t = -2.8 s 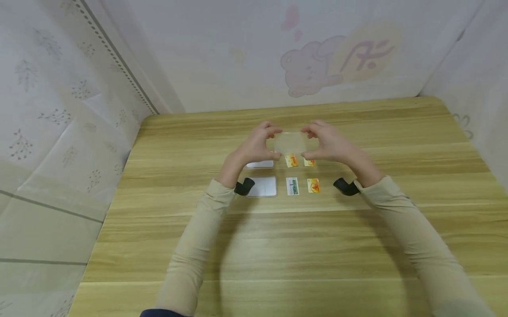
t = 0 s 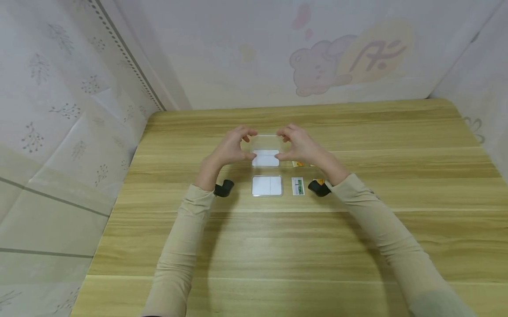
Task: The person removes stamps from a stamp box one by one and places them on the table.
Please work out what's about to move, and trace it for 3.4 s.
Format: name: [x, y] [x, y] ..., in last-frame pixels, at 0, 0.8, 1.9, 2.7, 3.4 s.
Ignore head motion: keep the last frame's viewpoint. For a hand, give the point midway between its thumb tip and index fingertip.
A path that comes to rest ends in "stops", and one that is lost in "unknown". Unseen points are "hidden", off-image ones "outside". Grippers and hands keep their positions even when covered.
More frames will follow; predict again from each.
clear plastic box lid: [267, 145] [266, 149] [265, 155] [265, 157] hidden
left hand: [250, 145] [250, 150] [250, 155] [250, 157] unknown
right hand: [271, 147] [270, 150] [269, 155] [269, 157] unknown

